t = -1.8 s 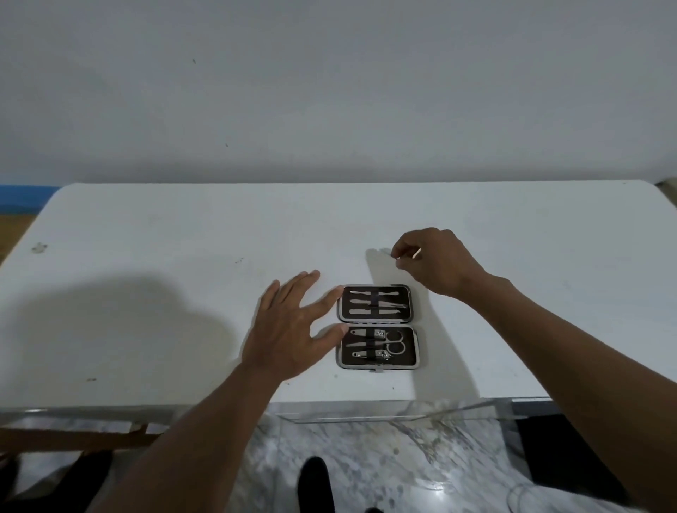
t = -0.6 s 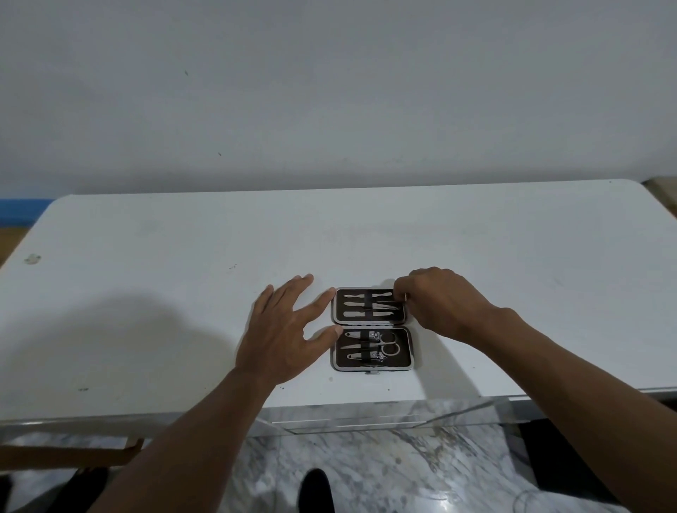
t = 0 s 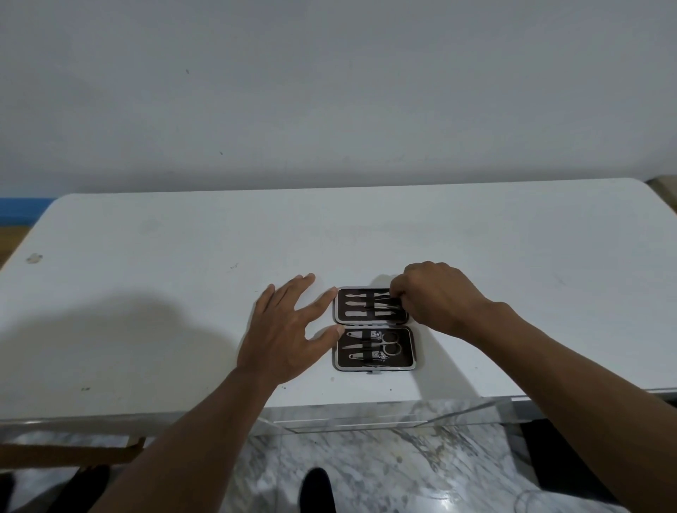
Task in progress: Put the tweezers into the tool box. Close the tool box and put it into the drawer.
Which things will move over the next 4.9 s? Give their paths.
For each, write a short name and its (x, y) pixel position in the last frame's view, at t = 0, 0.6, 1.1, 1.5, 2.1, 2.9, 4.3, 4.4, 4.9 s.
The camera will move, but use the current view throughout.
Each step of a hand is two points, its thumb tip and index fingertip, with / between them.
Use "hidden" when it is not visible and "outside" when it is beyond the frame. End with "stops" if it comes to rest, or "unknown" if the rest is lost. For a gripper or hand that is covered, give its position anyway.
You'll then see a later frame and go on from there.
metal tweezers: (382, 299) (367, 303) (366, 303) (367, 303) (368, 303) (365, 294) hidden hidden hidden
left hand: (338, 325)/(331, 288) (336, 324)/(331, 287) (337, 325)/(331, 287) (337, 324)/(331, 287) (337, 323)/(329, 288) (339, 315)/(330, 288) (327, 314)/(341, 300) (332, 308)/(345, 327) (333, 351)/(330, 321)
right hand: (411, 292)/(395, 294) (393, 292)/(380, 297) (389, 291)/(378, 298) (389, 291)/(378, 299) (394, 293)/(382, 296) (408, 313)/(407, 323) (400, 287)/(396, 291) (400, 293)/(398, 301) (398, 348)/(401, 328)

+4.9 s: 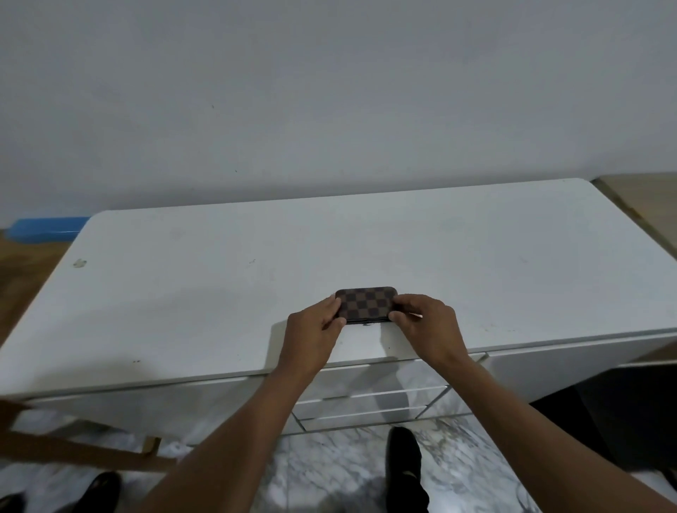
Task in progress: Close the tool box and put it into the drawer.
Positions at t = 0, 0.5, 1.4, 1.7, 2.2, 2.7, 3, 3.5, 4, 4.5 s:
white drawer: (372, 379) (372, 379) (372, 379) (375, 380) (382, 409) (399, 487) outside outside outside outside
left hand: (341, 320)/(337, 298) (344, 316)/(341, 307) (354, 407)/(352, 387) (348, 417)/(336, 371) (358, 418)/(343, 390) outside/(350, 461) outside/(352, 498) outside/(356, 512) (355, 400)/(334, 354) (330, 337)/(318, 311)
right hand: (393, 313)/(395, 299) (392, 311)/(394, 309) (398, 405)/(400, 384) (397, 400)/(401, 353) (402, 399)/(408, 382) (419, 507)/(431, 450) outside/(438, 486) outside/(440, 507) (397, 394)/(405, 366) (363, 323)/(367, 289)

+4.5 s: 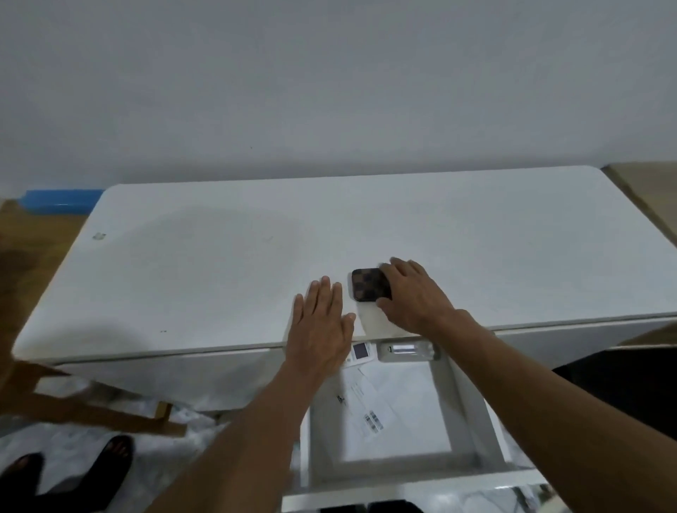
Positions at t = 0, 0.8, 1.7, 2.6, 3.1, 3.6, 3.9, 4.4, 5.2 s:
brown checkered manicure tool case: (379, 285) (389, 312) (382, 382) (379, 381) (389, 396) (389, 396) (389, 396) (389, 396) hidden
white drawer: (410, 492) (410, 492) (410, 492) (410, 492) (410, 492) (417, 495) (414, 478) (395, 390) (389, 354)
left hand: (348, 311)/(335, 287) (351, 312)/(335, 284) (351, 322)/(334, 295) (351, 324)/(335, 297) (388, 459)/(369, 409) outside/(376, 493) outside/(375, 473) (389, 419)/(363, 378) (383, 375)/(357, 339)
right hand: (380, 299)/(384, 268) (382, 331)/(387, 301) (380, 401)/(382, 367) (378, 392)/(384, 360) (422, 427)/(429, 395) outside/(462, 476) outside/(456, 457) (415, 410)/(430, 367) (402, 371)/(423, 332)

